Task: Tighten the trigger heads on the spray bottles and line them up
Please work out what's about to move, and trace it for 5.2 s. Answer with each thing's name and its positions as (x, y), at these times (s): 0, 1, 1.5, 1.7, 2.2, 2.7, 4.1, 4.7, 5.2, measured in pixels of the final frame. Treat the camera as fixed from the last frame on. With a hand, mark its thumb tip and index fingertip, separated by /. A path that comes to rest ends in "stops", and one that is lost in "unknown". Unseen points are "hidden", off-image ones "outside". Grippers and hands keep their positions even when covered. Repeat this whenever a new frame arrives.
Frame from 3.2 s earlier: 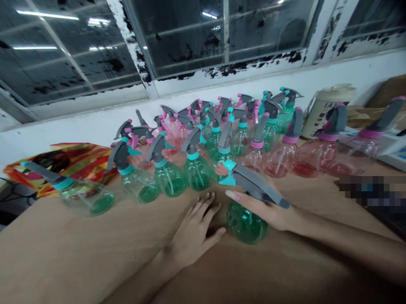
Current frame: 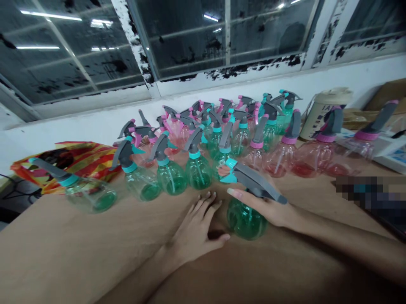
green spray bottle with grey trigger head: (247, 209) (184, 233) (106, 257) (102, 227) (110, 199) (109, 193) (111, 182) stops
green spray bottle with grey trigger head: (138, 177) (138, 177) (138, 177) (138, 177) (138, 177) (141, 182) (180, 245) (232, 219) (217, 210)
left hand: (225, 238)/(221, 203) (200, 262)/(183, 209) (121, 265)/(112, 237) (106, 241)/(94, 220) (111, 210)/(101, 195) (113, 202)/(100, 185) (186, 279)/(177, 221) (237, 255)/(219, 204) (214, 241)/(207, 206)
right hand: (230, 193)/(225, 179) (149, 232)/(157, 202) (65, 279)/(80, 223) (109, 220)/(124, 191) (123, 189)/(140, 169) (127, 182)/(145, 164) (174, 281)/(175, 235) (219, 199)/(209, 180) (204, 190)/(197, 180)

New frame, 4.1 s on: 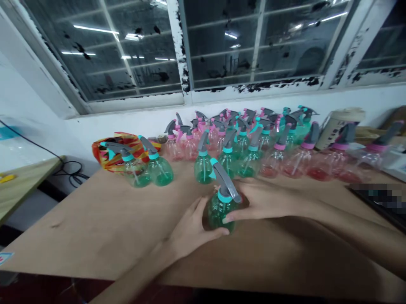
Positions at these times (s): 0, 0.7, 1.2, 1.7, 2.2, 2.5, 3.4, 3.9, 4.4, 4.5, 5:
green spray bottle with grey trigger head: (222, 208) (261, 195) (253, 185) stops
left hand: (228, 231)/(216, 194) (264, 223)/(248, 187) (242, 215)/(234, 191) (241, 215)/(235, 192) (239, 214)/(233, 193) stops
right hand: (228, 221)/(221, 198) (255, 176)/(247, 163) (244, 169)/(236, 163) (241, 168)/(239, 170) (242, 170)/(236, 170) (242, 170)/(234, 162) (242, 168)/(239, 171) (243, 170)/(237, 167) (243, 170)/(237, 165) (243, 170)/(237, 165) (242, 171)/(238, 169)

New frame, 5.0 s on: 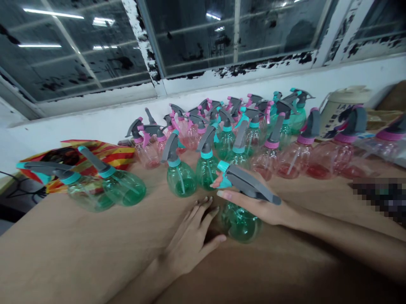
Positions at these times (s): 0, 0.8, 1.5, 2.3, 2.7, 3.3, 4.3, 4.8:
green spray bottle with grey trigger head: (242, 212) (242, 212) (241, 212) (243, 213) (243, 213) (244, 215) (246, 213) (163, 219)
left hand: (223, 238)/(219, 210) (223, 237)/(218, 209) (224, 238)/(218, 210) (223, 238)/(218, 210) (223, 239)/(218, 211) (224, 238)/(219, 209) (217, 245)/(212, 218) (149, 265)/(151, 238)
right hand: (220, 195)/(216, 188) (222, 195)/(214, 171) (222, 196)/(212, 180) (222, 196)/(220, 192) (223, 195)/(218, 193) (224, 196)/(220, 196) (240, 217)/(235, 193) (139, 227)/(159, 202)

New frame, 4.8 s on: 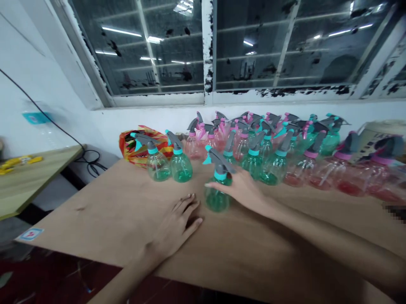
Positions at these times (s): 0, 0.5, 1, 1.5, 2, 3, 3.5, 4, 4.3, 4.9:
green spray bottle with grey trigger head: (218, 187) (203, 166) (202, 162) (202, 156) stops
green spray bottle with grey trigger head: (228, 158) (228, 158) (228, 158) (228, 158) (228, 158) (230, 158) (255, 178) (304, 217) (354, 219) (344, 199)
left hand: (201, 220)/(200, 203) (197, 222)/(196, 206) (196, 221)/(196, 204) (209, 213)/(209, 198) (226, 176)/(213, 163) (233, 172)/(215, 163) unknown
right hand: (210, 184)/(218, 174) (193, 157)/(205, 153) (194, 153)/(203, 150) (208, 165)/(210, 148) (278, 186)/(279, 187) (293, 188)/(292, 187) (297, 196)/(293, 192) (290, 199)/(293, 162) (328, 190)/(319, 183) (320, 184)/(303, 173)

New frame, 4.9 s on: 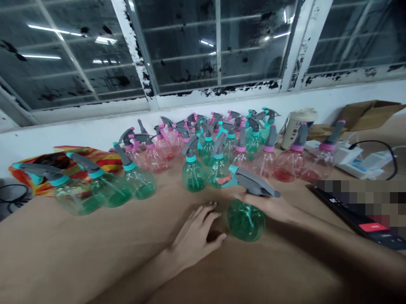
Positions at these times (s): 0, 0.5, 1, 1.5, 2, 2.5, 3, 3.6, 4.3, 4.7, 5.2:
green spray bottle with grey trigger head: (247, 211) (227, 195) stops
left hand: (221, 235)/(221, 217) (215, 228)/(212, 208) stops
right hand: (236, 194)/(223, 184) (218, 179)/(215, 179) (217, 182)/(213, 176) (217, 184)/(210, 173) (217, 184)/(208, 174) (218, 181)/(219, 187) (216, 183)/(210, 177) stops

